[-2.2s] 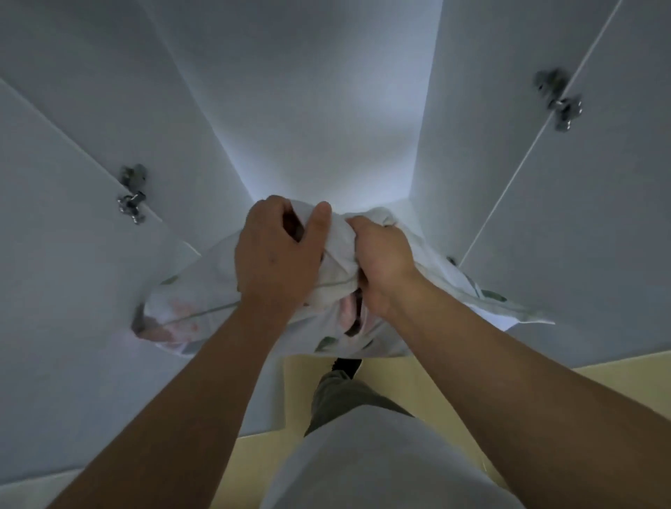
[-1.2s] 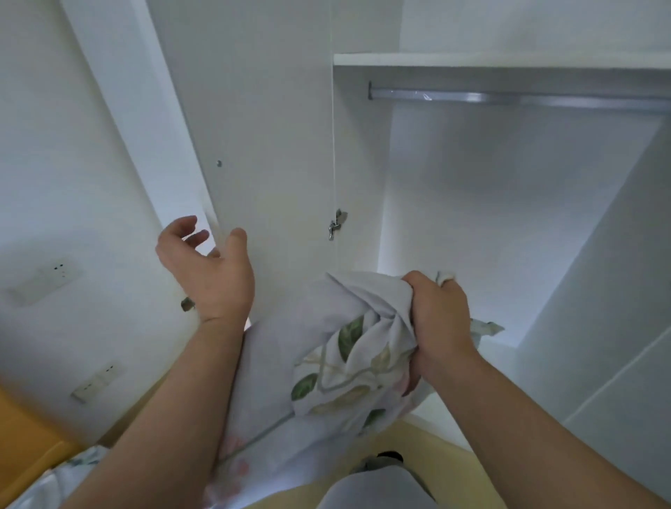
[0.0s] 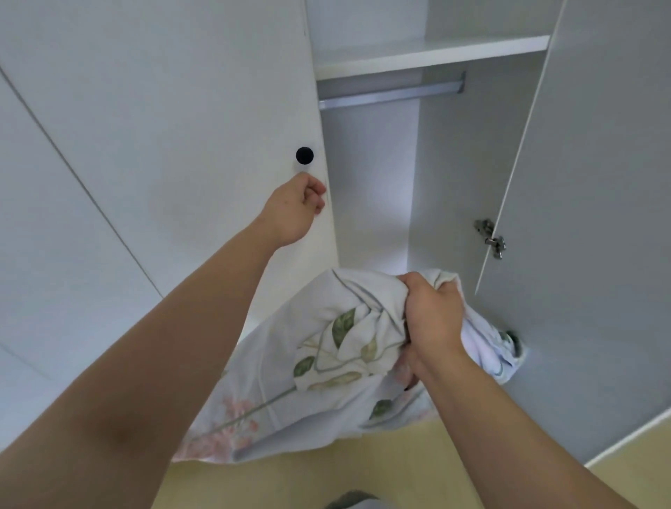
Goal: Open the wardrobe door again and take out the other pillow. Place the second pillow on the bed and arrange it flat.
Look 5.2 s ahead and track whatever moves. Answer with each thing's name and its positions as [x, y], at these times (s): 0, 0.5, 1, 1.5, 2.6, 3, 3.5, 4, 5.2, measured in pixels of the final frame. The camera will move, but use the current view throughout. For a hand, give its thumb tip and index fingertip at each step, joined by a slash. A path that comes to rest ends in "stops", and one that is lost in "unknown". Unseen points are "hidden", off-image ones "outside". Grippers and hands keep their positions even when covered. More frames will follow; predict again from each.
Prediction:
floral pillow: [335, 367] [331, 347] [426, 421] [482, 472] [304, 314] [333, 308] [557, 314] outside hidden
white wardrobe door with black knob: [199, 178] [238, 154] stops
white wardrobe door with black knob: [592, 241] [592, 241] [632, 198] [587, 190] [435, 149] [431, 154] [504, 140] [504, 140] hidden
left hand: [308, 197]/[319, 196] [429, 222]/[446, 220] outside outside [376, 216]/[405, 184] [403, 226]/[422, 194] [583, 281]/[557, 289] outside unknown
right hand: [403, 279]/[411, 283] [432, 310]/[430, 319] [559, 429]/[558, 441] [656, 487]/outside [384, 274]/[384, 276] [433, 283]/[430, 284] outside outside unknown

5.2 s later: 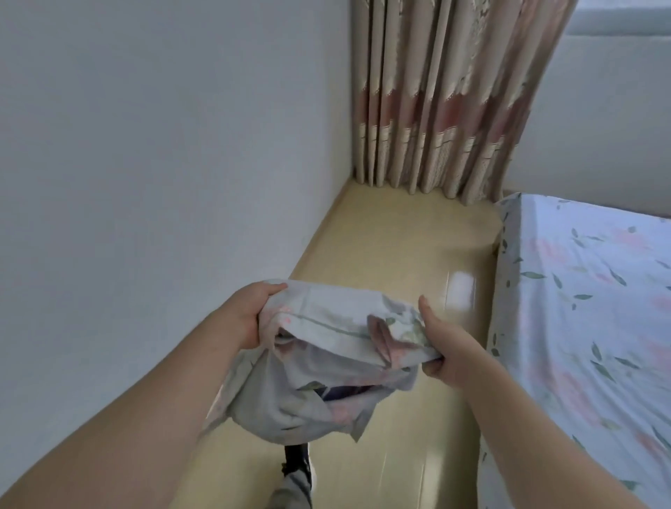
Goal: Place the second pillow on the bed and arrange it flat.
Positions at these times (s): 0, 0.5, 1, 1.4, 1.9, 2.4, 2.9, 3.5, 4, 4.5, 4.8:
floral pillow: [325, 357] [377, 177] [460, 102] [510, 77] [610, 65] outside outside outside outside outside outside
left hand: [291, 292]/[296, 298] [361, 138]/[361, 146] [444, 75]/[443, 81] [519, 54]/[514, 63] [623, 46]/[624, 49] outside outside outside outside outside outside
right hand: [414, 296]/[412, 334] [437, 189]/[428, 187] [506, 105]/[502, 107] [537, 70]/[547, 67] [644, 66]/[654, 60] outside outside outside outside outside outside

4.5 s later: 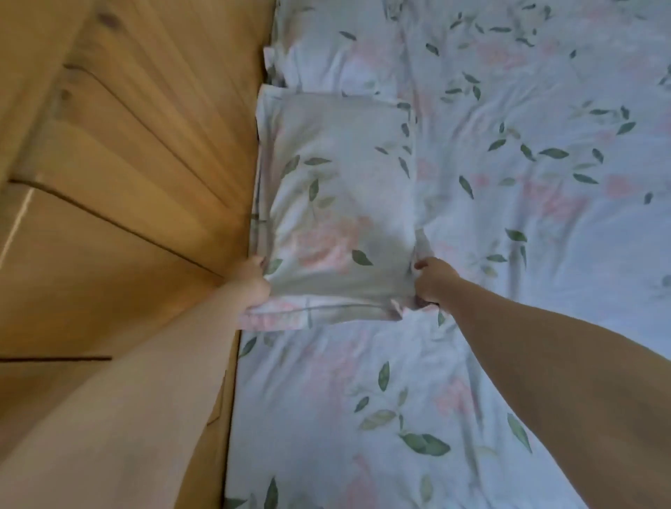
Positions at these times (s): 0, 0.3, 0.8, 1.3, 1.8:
floral pillow: [335, 205] [339, 235] [350, 256] [368, 335] [366, 357]
left hand: [267, 288]/[266, 263] [269, 342]/[264, 303] [268, 365]/[253, 337] [275, 487]/[246, 435] outside/[248, 492]
right hand: [411, 290]/[412, 271] [415, 326]/[425, 309] [468, 346]/[453, 314] [511, 465]/[482, 408] outside/[496, 449]

